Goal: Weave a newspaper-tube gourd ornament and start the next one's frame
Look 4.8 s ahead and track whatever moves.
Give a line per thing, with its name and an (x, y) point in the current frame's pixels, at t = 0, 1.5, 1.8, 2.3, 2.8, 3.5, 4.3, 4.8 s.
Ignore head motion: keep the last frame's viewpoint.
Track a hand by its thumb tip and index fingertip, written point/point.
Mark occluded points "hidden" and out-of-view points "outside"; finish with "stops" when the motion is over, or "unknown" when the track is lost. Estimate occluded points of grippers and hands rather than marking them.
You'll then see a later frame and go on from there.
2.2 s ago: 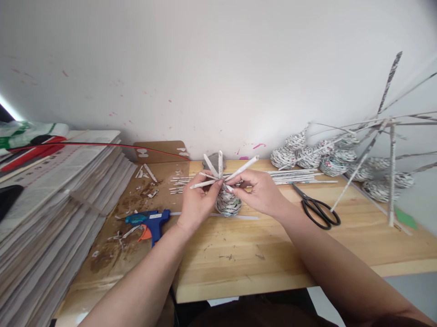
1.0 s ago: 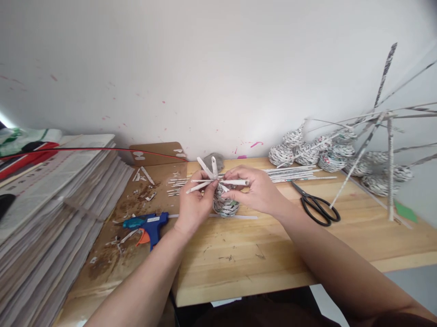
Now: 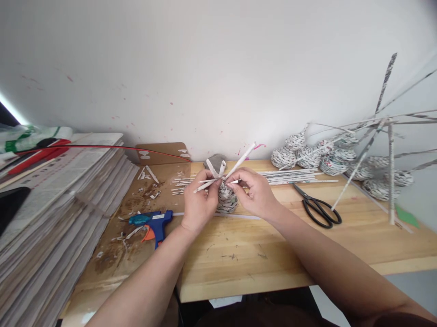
left hand: (220, 180)/(220, 180) (220, 182)/(221, 182) (219, 181)/(220, 181) (222, 183)/(222, 182) (226, 186)/(228, 183) (223, 191)/(226, 187) (229, 188)/(226, 185) (231, 188)/(231, 182)
right hand: (230, 184)/(227, 185) (231, 186)/(234, 190) (230, 188)/(232, 190) (228, 187)/(228, 184) (235, 189)/(232, 188) (233, 190)/(233, 192) (231, 191)/(233, 190) (227, 192)/(232, 187)

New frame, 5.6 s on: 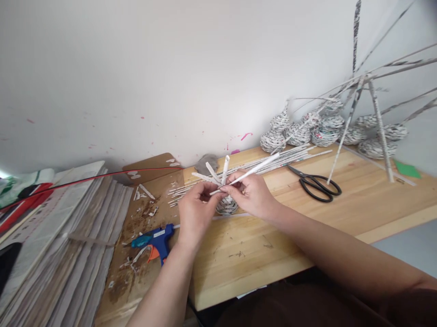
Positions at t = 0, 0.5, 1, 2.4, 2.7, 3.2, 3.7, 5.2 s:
woven newspaper gourd with protruding tube ends: (226, 200) (225, 198) (224, 199) (216, 190) (218, 174) (224, 189) (223, 198) (223, 199)
left hand: (223, 191)/(218, 190) (216, 187)/(213, 191) (217, 187)/(215, 187) (213, 194)/(210, 193) (208, 196)/(215, 192) (217, 191)/(215, 189) (216, 186)/(212, 189) (219, 189)/(216, 182)
right hand: (223, 187)/(226, 188) (223, 185)/(225, 186) (225, 187)/(221, 185) (224, 197)/(215, 191) (229, 193)/(224, 180) (226, 190)/(221, 184) (225, 194)/(218, 186) (226, 186)/(223, 188)

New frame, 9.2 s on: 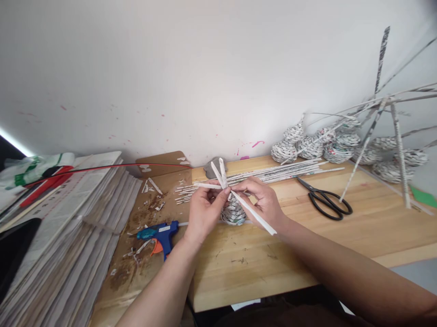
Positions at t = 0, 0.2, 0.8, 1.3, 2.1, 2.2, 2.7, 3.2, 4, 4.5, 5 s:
left hand: (232, 190)/(225, 187) (234, 195)/(227, 185) (236, 196)/(230, 189) (240, 198)/(228, 184) (236, 197)/(235, 192) (234, 195)/(233, 192) (229, 194)/(226, 193) (232, 194)/(225, 197) (228, 191)/(224, 189) (230, 192)/(226, 189) (230, 194)/(230, 193)
right hand: (238, 193)/(231, 192) (238, 193)/(231, 190) (240, 186)/(238, 185) (238, 186)/(241, 184) (239, 187)/(237, 189) (238, 187)/(235, 191) (238, 192)/(234, 191) (235, 191)/(238, 194) (236, 196)/(237, 198) stops

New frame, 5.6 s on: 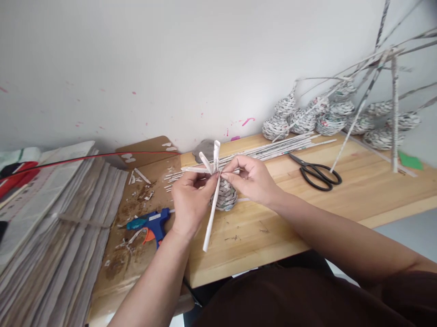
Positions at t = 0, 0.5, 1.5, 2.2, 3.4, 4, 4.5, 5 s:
woven newspaper gourd with protruding tube ends: (225, 193) (227, 192) (228, 189) (229, 189) (227, 191) (223, 196) (226, 198) (224, 203)
left hand: (219, 174)/(215, 170) (220, 176)/(212, 160) (224, 175)/(220, 174) (224, 178)/(222, 179) (223, 177)/(223, 174) (222, 172)/(219, 168) (225, 172)/(220, 175) (229, 177)/(223, 175)

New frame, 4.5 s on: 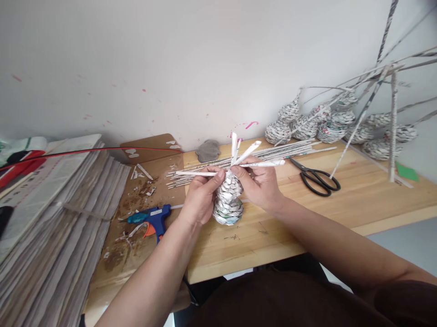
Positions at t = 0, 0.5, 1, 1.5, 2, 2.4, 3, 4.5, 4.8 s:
woven newspaper gourd with protruding tube ends: (228, 197) (227, 201) (227, 202) (229, 205) (223, 186) (227, 178) (218, 175) (225, 201) (228, 201)
black scissors: (314, 177) (314, 177) (314, 177) (314, 177) (314, 177) (314, 177) (309, 173) (257, 195) (259, 196)
left hand: (230, 172)/(223, 174) (233, 177)/(227, 175) (232, 180)/(227, 175) (237, 186)/(233, 182) (219, 175)/(217, 170) unknown
right hand: (231, 168)/(230, 172) (233, 171)/(233, 176) (229, 174)/(228, 176) (226, 175)/(239, 185) (229, 177)/(232, 176) (233, 180)/(232, 180) (301, 175)/(298, 173) (248, 201)/(269, 199) (249, 202)/(272, 200)

